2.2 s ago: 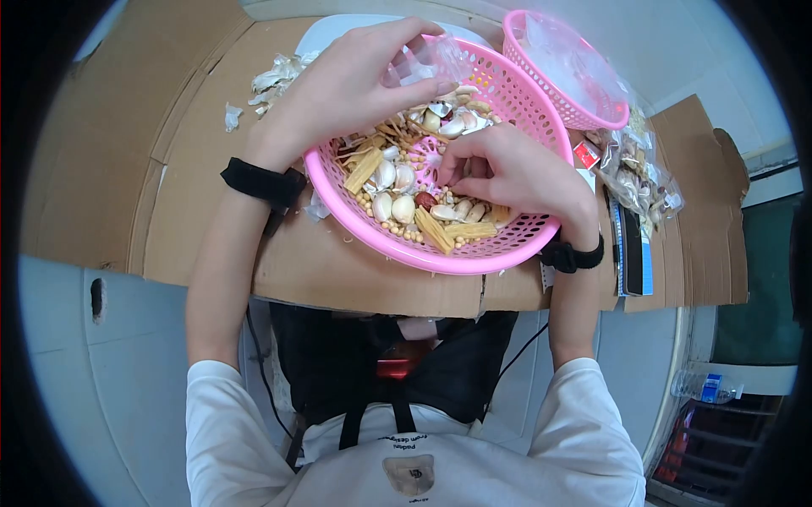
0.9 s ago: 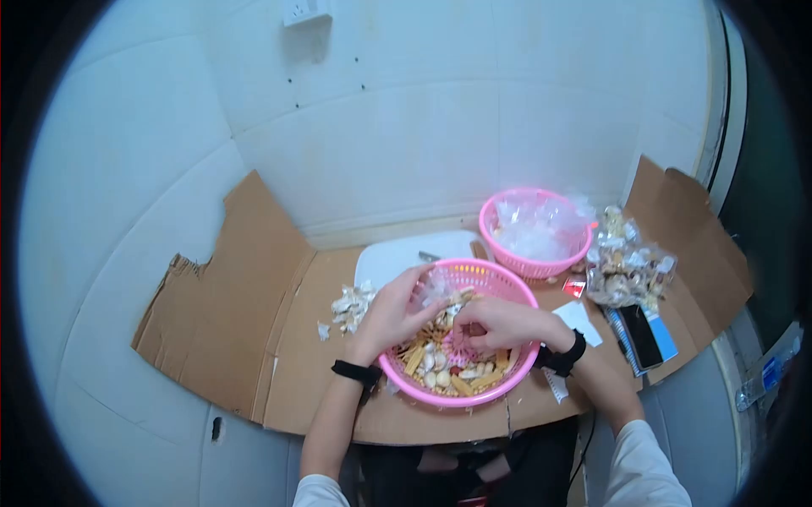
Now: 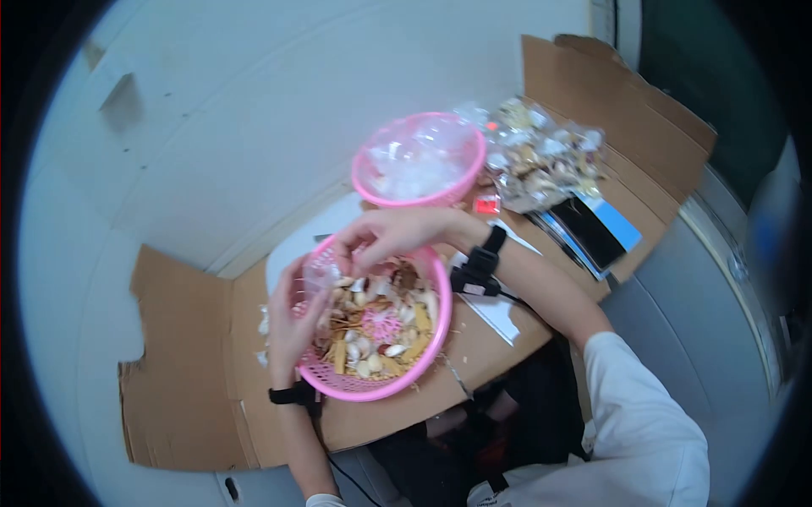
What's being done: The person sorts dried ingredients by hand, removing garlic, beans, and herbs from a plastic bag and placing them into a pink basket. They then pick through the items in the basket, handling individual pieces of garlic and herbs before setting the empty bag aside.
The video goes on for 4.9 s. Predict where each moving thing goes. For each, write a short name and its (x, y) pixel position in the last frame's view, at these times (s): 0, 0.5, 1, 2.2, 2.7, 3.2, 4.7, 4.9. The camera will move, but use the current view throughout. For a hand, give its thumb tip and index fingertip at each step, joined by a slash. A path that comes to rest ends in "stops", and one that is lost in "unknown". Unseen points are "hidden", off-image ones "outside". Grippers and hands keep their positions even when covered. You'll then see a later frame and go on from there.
tiny dried bean: hidden (333, 249) (309, 262) hidden hidden hidden hidden hidden
right hand: (355, 276)/(348, 277) (348, 257)/(326, 242) (315, 260)/(307, 257) (383, 252)/(387, 251) (380, 265)/(388, 250) (383, 258)/(386, 255) (391, 355)/(391, 346) (390, 389)/(381, 375)

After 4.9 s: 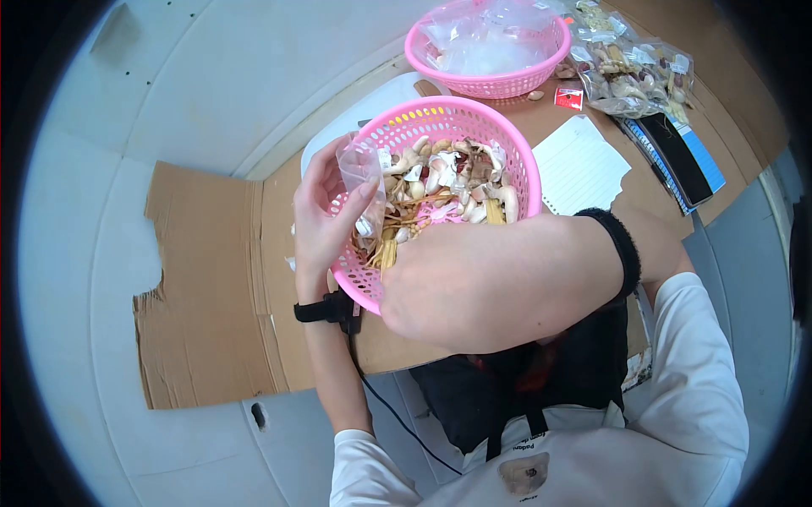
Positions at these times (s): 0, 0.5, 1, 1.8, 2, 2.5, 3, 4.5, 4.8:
left hand: (374, 181)/(348, 137) (373, 179)/(350, 136) (376, 180)/(352, 136) (379, 182)/(352, 135) (377, 182)/(353, 136) (380, 182)/(355, 136) (380, 185)/(356, 139) (380, 194)/(364, 138) (381, 195)/(367, 141)
right hand: (456, 313)/(445, 294) (476, 218)/(475, 208) (466, 219)/(475, 205) (458, 243)/(436, 234) (462, 240)/(457, 235) (417, 209)/(419, 201) (439, 201)/(435, 197) (650, 139)/(673, 99) (653, 144)/(679, 101)

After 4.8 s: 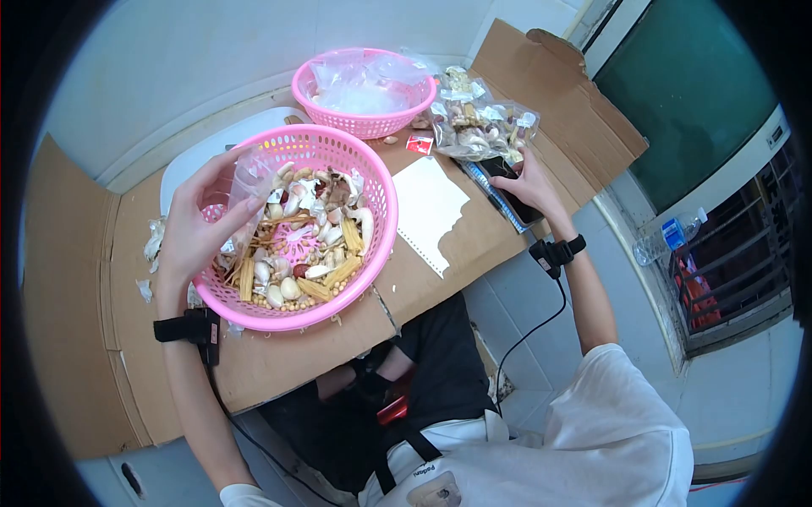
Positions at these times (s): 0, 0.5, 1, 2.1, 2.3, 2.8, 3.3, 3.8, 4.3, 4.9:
left hand: (254, 203)/(250, 151) (261, 201)/(248, 153) (255, 203)/(246, 151) (265, 206)/(252, 153) (263, 210)/(252, 156) (258, 190)/(242, 146) stops
right hand: (490, 182)/(519, 148) (496, 140)/(503, 109) (315, 253)/(302, 246) (271, 148)/(271, 147) (272, 149)/(268, 146) (280, 130)/(280, 134) (307, 188)/(302, 183) (302, 205)/(288, 203) (305, 220)/(296, 219) (309, 230)/(301, 225)

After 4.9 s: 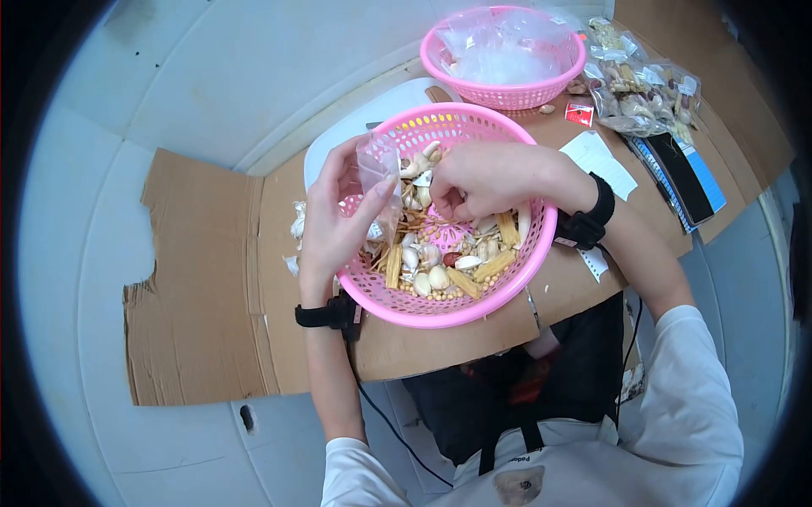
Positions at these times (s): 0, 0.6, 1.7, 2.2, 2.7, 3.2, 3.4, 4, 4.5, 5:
small clear plastic bag: (378, 171) (379, 173) (380, 173) (393, 181) (393, 192) (391, 179) (392, 183) (391, 179) (361, 171) (362, 172)
thin brown herb stick: hidden hidden hidden (387, 144) (395, 166) (399, 154) (398, 161) hidden hidden hidden
left hand: (392, 178)/(370, 136) (391, 181)/(369, 139) (392, 178)/(371, 136) (407, 196)/(385, 136) (403, 204)/(386, 149) (403, 195)/(385, 140) (404, 198)/(387, 143) (401, 194)/(384, 142) (351, 160)/(345, 131) (355, 158)/(347, 129)
right hand: (459, 218)/(451, 211) (457, 212)/(428, 204) (414, 151)/(415, 144) (405, 143)/(400, 132) (410, 170)/(393, 160) (408, 128)/(414, 122) (408, 151)/(406, 139) (398, 132)/(402, 139) (430, 196)/(414, 189) (447, 206)/(436, 193)

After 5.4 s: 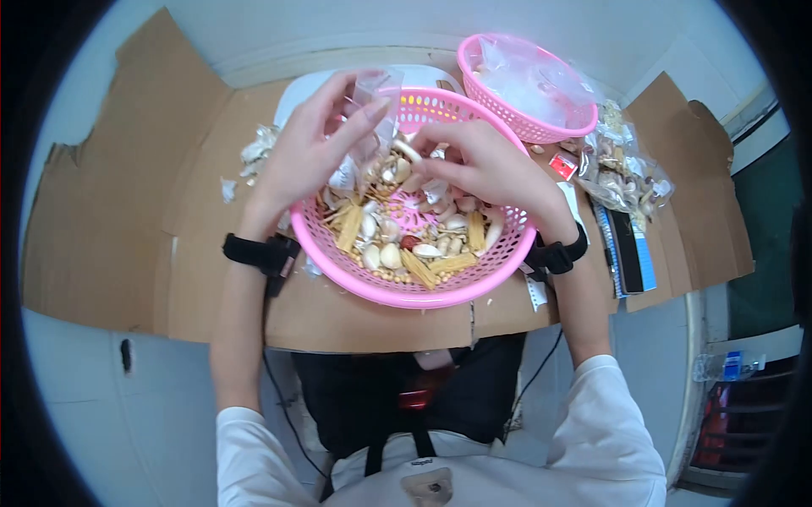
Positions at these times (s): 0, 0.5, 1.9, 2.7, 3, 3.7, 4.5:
small clear plastic bag: (368, 120) (381, 118) (401, 134) (396, 134) (398, 140) (381, 126) (388, 129)
long white dried herb slice: (407, 151) (428, 110) (418, 118) hidden hidden hidden hidden
white perforated paper scrap: (434, 190) (393, 235) stops
left hand: (380, 107)/(379, 78) (386, 120)/(386, 83) (399, 160)/(400, 101) (397, 161)/(400, 101) (402, 171)/(403, 105) (383, 144)/(376, 105) (389, 148)/(386, 103)
right hand: (421, 168)/(420, 166) (432, 119)/(424, 112) (447, 118)/(445, 92) (474, 131)/(440, 85) (453, 152)/(412, 119) (453, 147)/(447, 141) (439, 150)/(446, 141)

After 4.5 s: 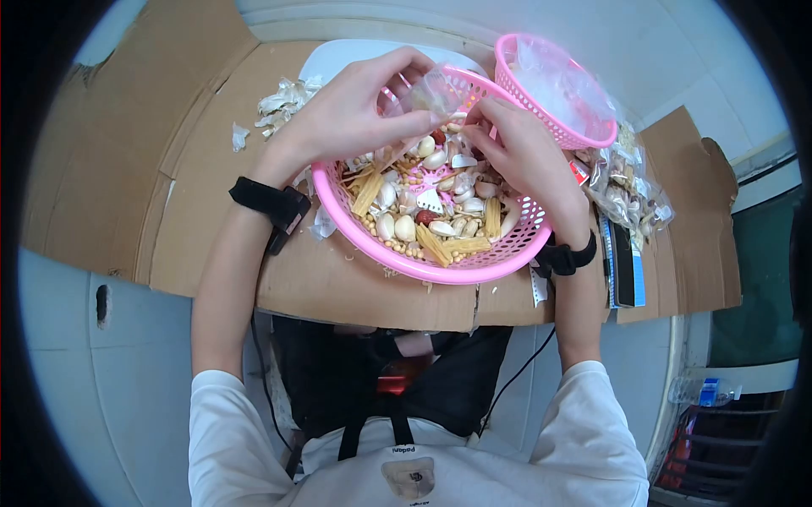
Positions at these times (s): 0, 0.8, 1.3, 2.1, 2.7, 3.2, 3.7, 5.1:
small clear plastic bag: (429, 100) (433, 103) (436, 115) (428, 115) (429, 101) (432, 100) (434, 101) (430, 111)
small tan herb piece: (464, 128) (481, 90) (458, 105) hidden hidden hidden hidden hidden
left hand: (428, 118)/(430, 75) (430, 129)/(440, 77) (433, 142)/(449, 87) (435, 142)/(449, 89) (435, 124)/(435, 74) (435, 123)/(436, 74) (432, 122)/(434, 73) (430, 138)/(441, 86)
right hand: (469, 132)/(477, 126) (484, 91)/(488, 86) (472, 117)/(469, 97) (490, 102)/(453, 105) (465, 150)/(456, 140) (462, 153)/(452, 137) (463, 131)/(468, 108) (475, 119)/(461, 102)

